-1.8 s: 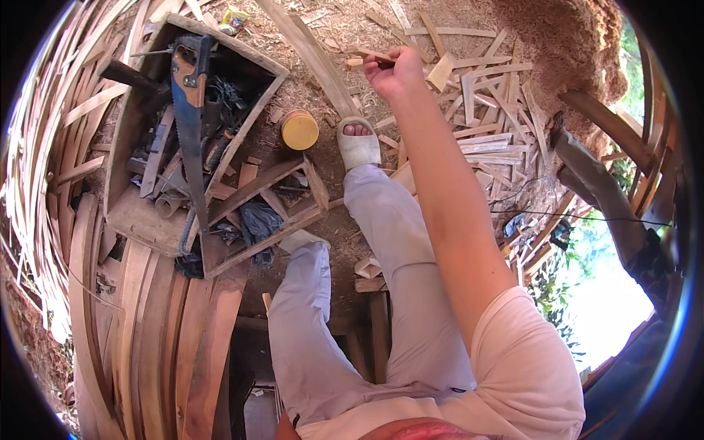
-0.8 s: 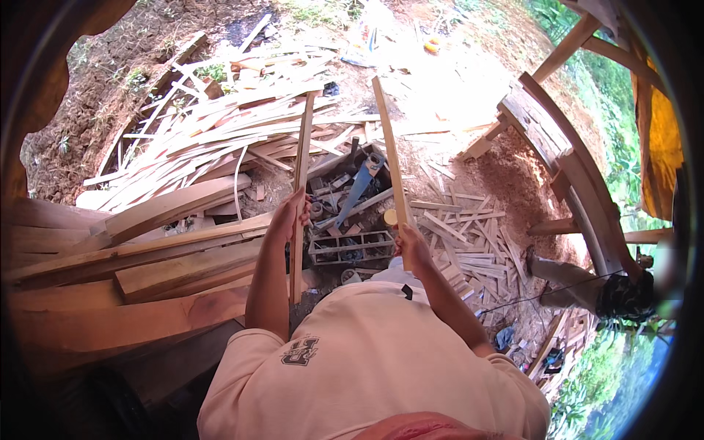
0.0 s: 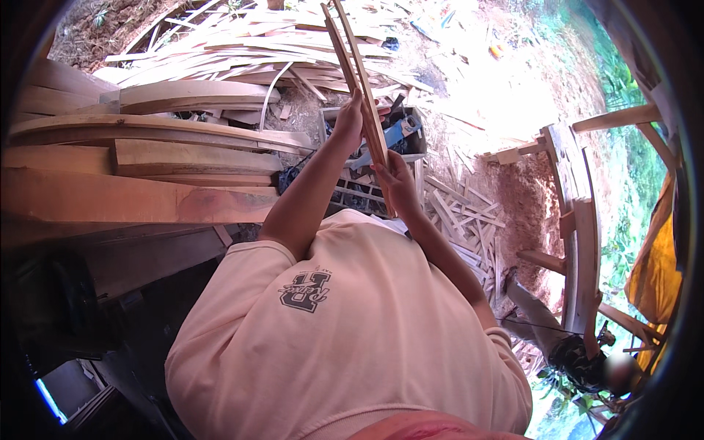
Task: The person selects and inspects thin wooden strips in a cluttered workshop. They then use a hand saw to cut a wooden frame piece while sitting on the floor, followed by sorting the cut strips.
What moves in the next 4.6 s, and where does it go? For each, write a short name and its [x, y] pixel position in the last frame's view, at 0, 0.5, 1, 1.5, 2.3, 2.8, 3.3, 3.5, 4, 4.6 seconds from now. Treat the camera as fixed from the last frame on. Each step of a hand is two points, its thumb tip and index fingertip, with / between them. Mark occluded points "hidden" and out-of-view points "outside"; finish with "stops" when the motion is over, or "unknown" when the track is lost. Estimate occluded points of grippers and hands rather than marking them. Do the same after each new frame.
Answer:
bundle of long thin wooden strips: [359, 108] [352, 108] [346, 119] [339, 127] [351, 132] [361, 134] [360, 132] [351, 132] [335, 141] [360, 148]
left hand: [357, 89]/[373, 96] [346, 96]/[359, 102] [335, 99]/[348, 108] [335, 108]/[344, 121] [351, 99]/[351, 117] [362, 99]/[362, 116] [366, 99]/[363, 117] [358, 106]/[356, 124] [340, 114]/[341, 130] [366, 115]/[363, 138]
right hand: [376, 167]/[381, 154] [377, 185]/[378, 170] [383, 185]/[378, 172] [376, 199]/[371, 187] [378, 198]/[401, 168] [378, 201]/[403, 167] [372, 203]/[390, 173] [368, 208]/[383, 181] [370, 227]/[383, 206] [383, 224]/[390, 224]

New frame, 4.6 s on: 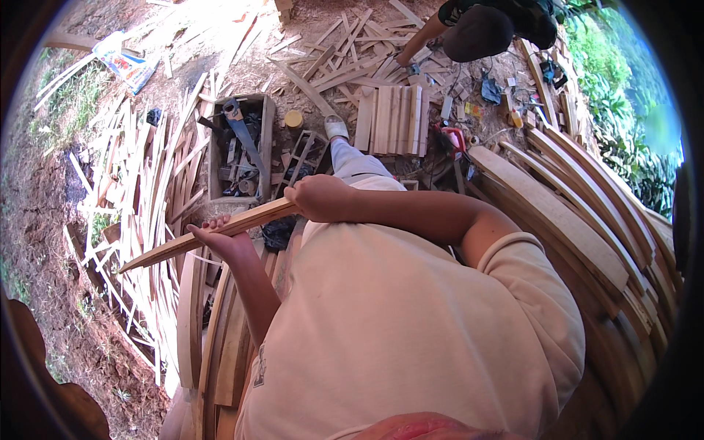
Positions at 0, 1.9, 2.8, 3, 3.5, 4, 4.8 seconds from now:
bundle of long thin wooden strips: [218, 231] [212, 232] [213, 229] [206, 231] [156, 239] [224, 203] [199, 143]
left hand: [186, 227]/[208, 228] [176, 229]/[201, 230] [179, 219]/[198, 229] [180, 220]/[199, 227] [152, 220]/[165, 231] [240, 208]/[240, 223] [207, 148]/[208, 162]
right hand: [300, 210]/[302, 200] [299, 212]/[298, 206] [294, 215]/[295, 204] [296, 213]/[295, 196] [326, 114]/[330, 104] [400, 92]/[406, 92] [293, 14]/[299, 17]

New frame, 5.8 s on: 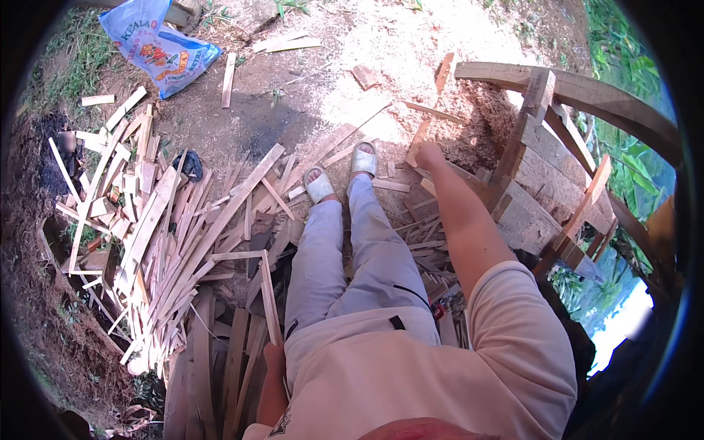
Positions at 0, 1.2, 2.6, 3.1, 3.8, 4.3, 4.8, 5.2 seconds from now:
bundle of long thin wooden strips: [274, 330] [225, 264] [155, 196] [136, 198] [193, 206] [266, 167] [332, 109] [361, 143]
shorter flat wooden strip: [418, 141] [348, 132] [209, 234] [192, 211] [488, 151] [483, 234] [400, 265] [300, 298]
left hand: [283, 340]/[277, 344] [237, 252]/[235, 263] [98, 168]/[147, 163] [88, 183]/[129, 174] [205, 210]/[200, 231] [257, 188]/[230, 190] [303, 128]/[276, 106] [338, 143]/[321, 111]
right hand: [420, 154]/[422, 153] [363, 180]/[356, 167] [279, 294]/[263, 265] [282, 273]/[284, 248] [466, 214]/[459, 215] [452, 261]/[442, 264] [360, 281]/[359, 280] [276, 295]/[268, 291]

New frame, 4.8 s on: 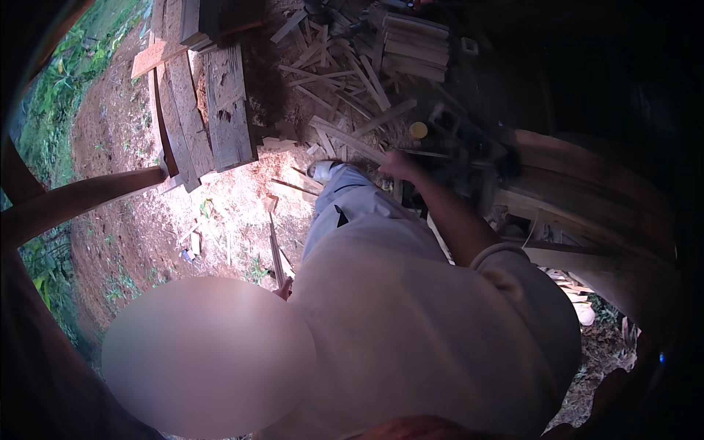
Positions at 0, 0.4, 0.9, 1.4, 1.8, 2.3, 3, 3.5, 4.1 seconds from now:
bundle of long thin wooden strips: [277, 264] [283, 239] [307, 180] [341, 106] [362, 69] [430, 36] [481, 25] [533, 29] [568, 41]
shorter flat wooden strip: [350, 141] [436, 192] [445, 187] [457, 197] [450, 205] [478, 184] [523, 135] [587, 121] hidden
left hand: [292, 274]/[291, 289] [288, 255]/[281, 270] [308, 194]/[291, 206] [348, 116]/[321, 123] [367, 75]/[345, 78] [433, 44]/[417, 36] [483, 31]/[470, 24] [534, 33]/[526, 27] [568, 42]/[562, 37]
right hand: [379, 171]/[384, 164] [435, 220]/[436, 225] [438, 218]/[436, 222] [443, 218]/[440, 222] [433, 219]/[429, 221] [466, 189]/[459, 192] [518, 142]/[515, 145] [582, 123]/[579, 127] [577, 115]/[575, 117]

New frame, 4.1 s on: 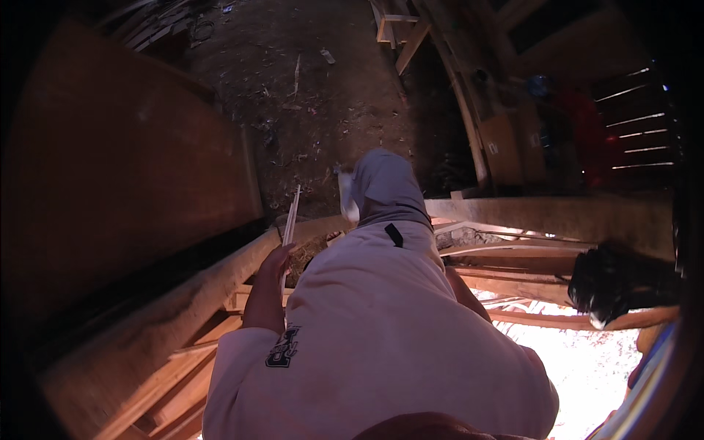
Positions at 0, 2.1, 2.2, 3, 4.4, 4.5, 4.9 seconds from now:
bundle of long thin wooden strips: [288, 233] [351, 19] [354, 19] [364, 17] [374, 16] stops
shorter flat wooden strip: hidden [356, 66] [358, 64] [387, 48] [399, 31] [398, 27] [389, 27]
left hand: [295, 243]/[291, 255] [340, 10]/[342, 6] [344, 11]/[346, 7] [371, 18]/[370, 4] [393, 22]/[403, 22] [393, 23]/[403, 22] [389, 17]/[395, 17]
right hand: [430, 274]/[432, 279] [337, 67]/[334, 75] [340, 66]/[338, 74] [384, 54]/[388, 55] [398, 29]/[393, 35] [398, 24]/[392, 32] [387, 39]/[393, 39]

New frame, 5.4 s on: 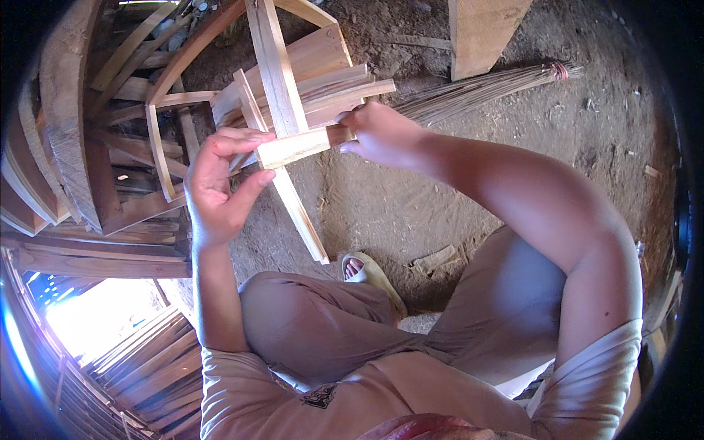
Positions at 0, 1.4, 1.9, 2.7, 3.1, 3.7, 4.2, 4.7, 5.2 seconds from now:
shorter flat wooden strip: [304, 144] [315, 139] [318, 140] [307, 135] [303, 140] [345, 134] stops
left hand: [274, 176]/[257, 146] [309, 151]/[306, 128] [317, 159]/[311, 133] [339, 152]/[326, 116] [328, 160]/[305, 101] [378, 121]/[367, 93] [363, 118]/[353, 93] [364, 115]/[356, 92] [366, 118]/[361, 89]
right hand: [347, 148]/[351, 130] [412, 118]/[412, 114] [400, 135]/[402, 119] [293, 140]/[297, 134] [301, 136]/[300, 128] unknown

